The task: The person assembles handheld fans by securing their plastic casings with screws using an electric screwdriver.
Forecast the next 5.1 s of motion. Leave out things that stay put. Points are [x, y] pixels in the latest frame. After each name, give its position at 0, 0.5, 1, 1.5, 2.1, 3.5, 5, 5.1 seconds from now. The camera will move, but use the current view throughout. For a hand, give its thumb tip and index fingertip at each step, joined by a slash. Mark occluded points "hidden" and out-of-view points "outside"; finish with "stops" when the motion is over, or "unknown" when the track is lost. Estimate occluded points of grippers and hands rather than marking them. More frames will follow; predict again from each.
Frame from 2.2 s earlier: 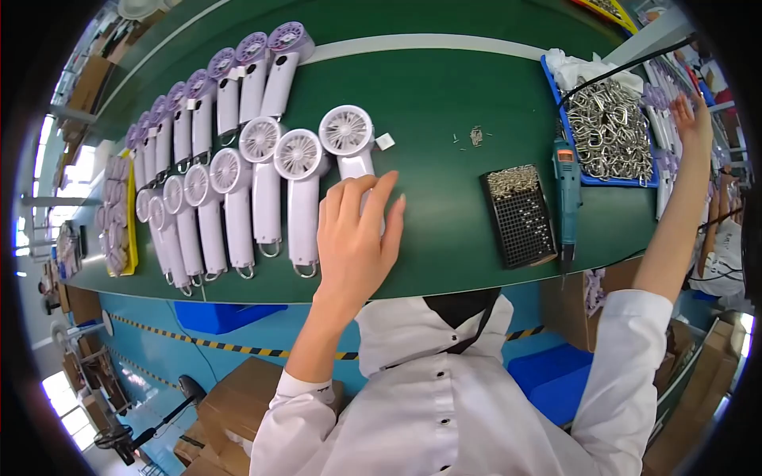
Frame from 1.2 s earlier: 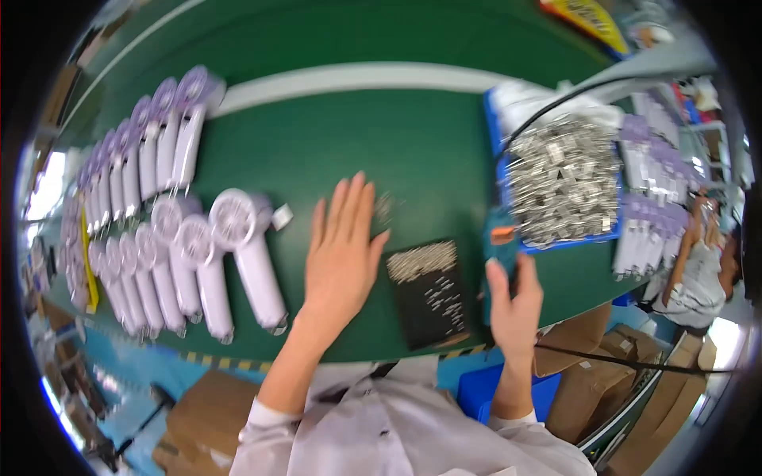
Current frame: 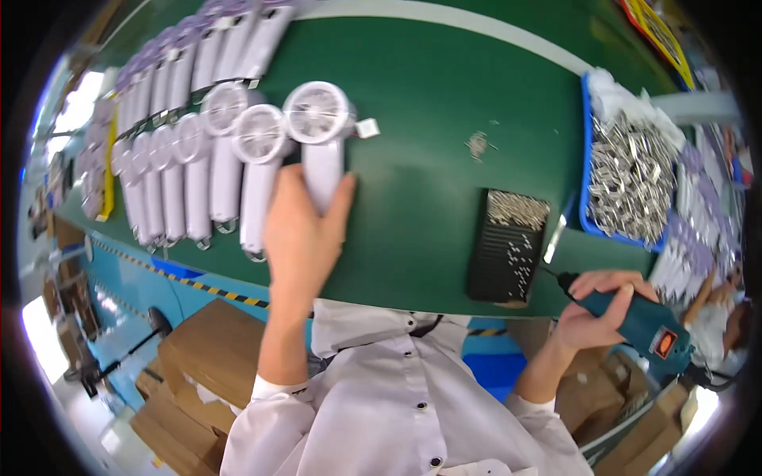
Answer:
teal electric screwdriver: [631, 319] [636, 328] [603, 256] [598, 243] [604, 319] [514, 328] [578, 266] [573, 264]
lavender handheld fan: [321, 161] [375, 158] [408, 171] [407, 170] [427, 175] [417, 172] [394, 246] [395, 245]
left hand: [348, 182]/[309, 174] [377, 174]/[389, 157] [419, 202]/[417, 186] [421, 200]/[423, 186] [441, 208]/[439, 187] [439, 204]/[437, 182] [374, 269]/[368, 220] [374, 269]/[366, 218]
right hand: [626, 288]/[640, 277] [675, 352]/[682, 314] [658, 275]/[636, 248] [658, 258]/[617, 250] [676, 360]/[669, 307] [554, 402]/[571, 320] [644, 294]/[637, 252] [640, 293]/[634, 252]

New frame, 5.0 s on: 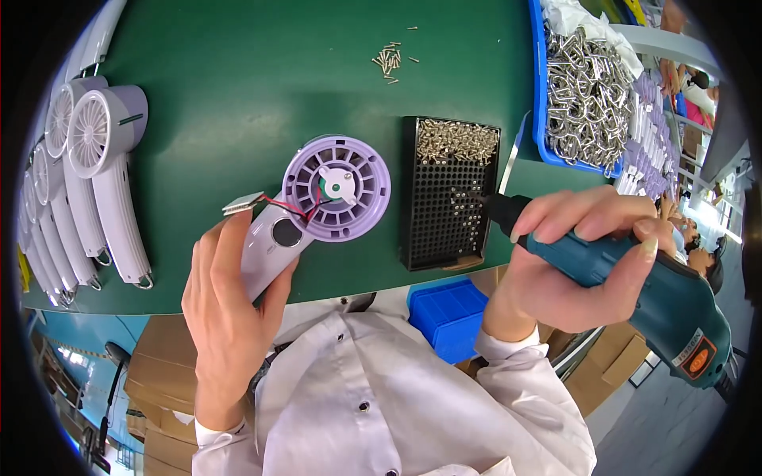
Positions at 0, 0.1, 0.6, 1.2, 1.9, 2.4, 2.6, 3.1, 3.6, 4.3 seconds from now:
teal electric screwdriver: [613, 271] [612, 271] [613, 268] [625, 292] [606, 348] [591, 315] [600, 311] [601, 313] [610, 294] [643, 351]
lavender handheld fan: [292, 228] [292, 227] [298, 230] [317, 232] [334, 238] [336, 238] [338, 239] [331, 235] stops
left hand: [278, 257]/[243, 205] [278, 258]/[240, 203] [286, 267]/[274, 211] [293, 275]/[329, 230] [296, 280]/[345, 231] [291, 283]/[353, 235] [292, 283]/[355, 235] [291, 280]/[347, 230] stops
right hand: [656, 267]/[651, 215] [652, 267]/[650, 215] [652, 253]/[650, 208] [682, 300]/[677, 255] unknown

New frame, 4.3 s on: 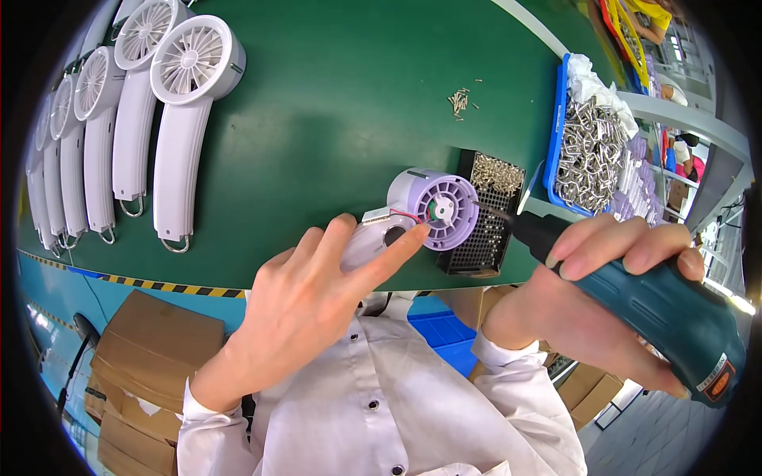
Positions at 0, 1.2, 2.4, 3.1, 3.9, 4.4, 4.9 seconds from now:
teal electric screwdriver: [637, 295] [578, 343] [615, 274] [613, 274] [620, 316] [577, 279] [589, 292]
lavender handheld fan: [394, 231] [396, 229] [375, 226] [382, 228] [393, 232] stops
right hand: [651, 427]/[695, 261] [595, 387]/[598, 306] [632, 256]/[630, 240] [629, 251]/[619, 239] [684, 365]/[699, 279] [645, 308]/[634, 232] [631, 369]/[639, 271]

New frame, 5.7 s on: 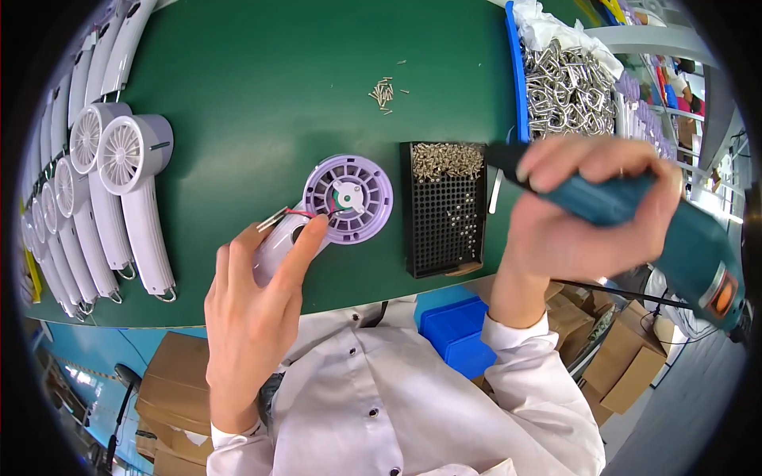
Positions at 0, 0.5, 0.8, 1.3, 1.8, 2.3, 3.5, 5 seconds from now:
teal electric screwdriver: [631, 212] [600, 101] [644, 227] [612, 360] [597, 345] [553, 296] [235, 39] [671, 230]
lavender handheld fan: [305, 228] [309, 237] [302, 232] [302, 232] [308, 233] [317, 245] [308, 269] [275, 236]
left hand: [285, 271]/[317, 220] [294, 279]/[271, 235] [354, 240]/[365, 200] [389, 273]/[404, 246] [297, 268]/[320, 215] [286, 283]/[328, 226] [312, 301]/[300, 238] [284, 267]/[239, 224]
right hand: [672, 182]/[635, 144] [572, 33]/[565, 35] [714, 232]/[693, 180] [682, 414]/[696, 353] [700, 408]/[725, 330] [670, 314]/[640, 174] [224, 153]/[315, 88] [657, 172]/[652, 151]

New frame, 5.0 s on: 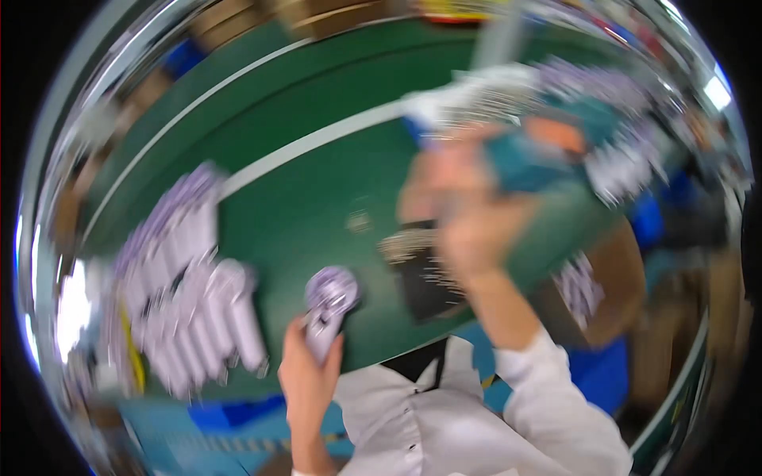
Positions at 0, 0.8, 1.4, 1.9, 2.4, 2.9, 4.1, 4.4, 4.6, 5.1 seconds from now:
teal electric screwdriver: [524, 161] [518, 179] [521, 172] [517, 187] [486, 207] [494, 219] [373, 316] [372, 318] [370, 321] [436, 316]
lavender handheld fan: [325, 318] [255, 224] [236, 192] [228, 223] stops
lavender handheld fan: [240, 315] [240, 315] [240, 315] [240, 315] [249, 311] [311, 287] [336, 270] stops
left hand: [335, 337]/[300, 312] [271, 246]/[229, 227] [250, 195]/[223, 201] [209, 311]/[205, 315] [265, 325]/[257, 330] [340, 300]/[332, 284] [362, 289]/[351, 274] [362, 289]/[351, 276] [362, 291]/[351, 277] [367, 295]/[340, 276]
right hand: [438, 154]/[448, 140] [512, 145]/[505, 145] [506, 142]/[499, 146] [523, 151]/[507, 126] [488, 181]/[460, 165] [500, 184]/[479, 171] [383, 333]/[353, 282] [376, 337]/[361, 289] [372, 339]/[363, 294] [465, 345]/[427, 282]

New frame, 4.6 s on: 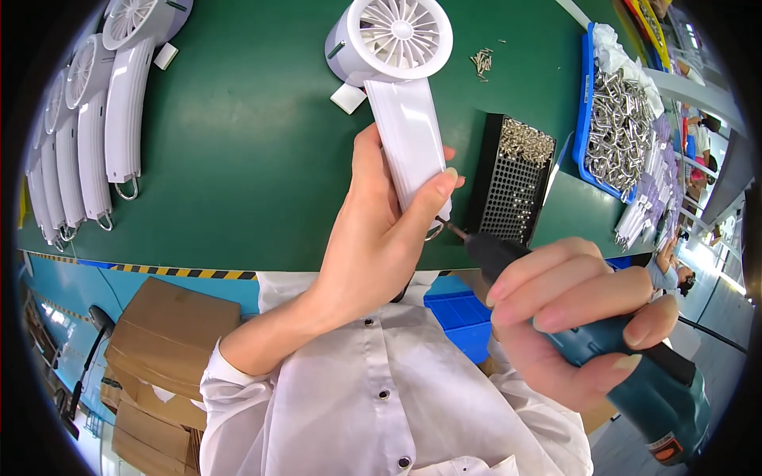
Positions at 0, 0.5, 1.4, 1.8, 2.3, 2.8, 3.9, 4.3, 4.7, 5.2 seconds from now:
teal electric screwdriver: [595, 336] [621, 348] [648, 267] [650, 265] [656, 329] [654, 286] [653, 257] [650, 260] [642, 341] [636, 343]
lavender handheld fan: [401, 109] [417, 113] [374, 192] [376, 190] [406, 217] [410, 218] [405, 212] [404, 212] [415, 210] [418, 212]
left hand: [447, 174]/[419, 133] [445, 184]/[410, 121] [323, 234]/[376, 190] [328, 232]/[383, 189] [345, 253]/[424, 214] [344, 255]/[432, 211] [358, 254]/[418, 214] [354, 253]/[418, 212] [345, 254]/[433, 206] [355, 247]/[420, 211]
right hand: [625, 393]/[644, 315] [645, 406]/[674, 342] [670, 254]/[669, 220] [668, 252]/[669, 220] [693, 388]/[718, 318] [683, 296]/[700, 234] [672, 232]/[667, 212] [668, 234]/[666, 216] [691, 404]/[723, 323] [666, 402]/[700, 324]

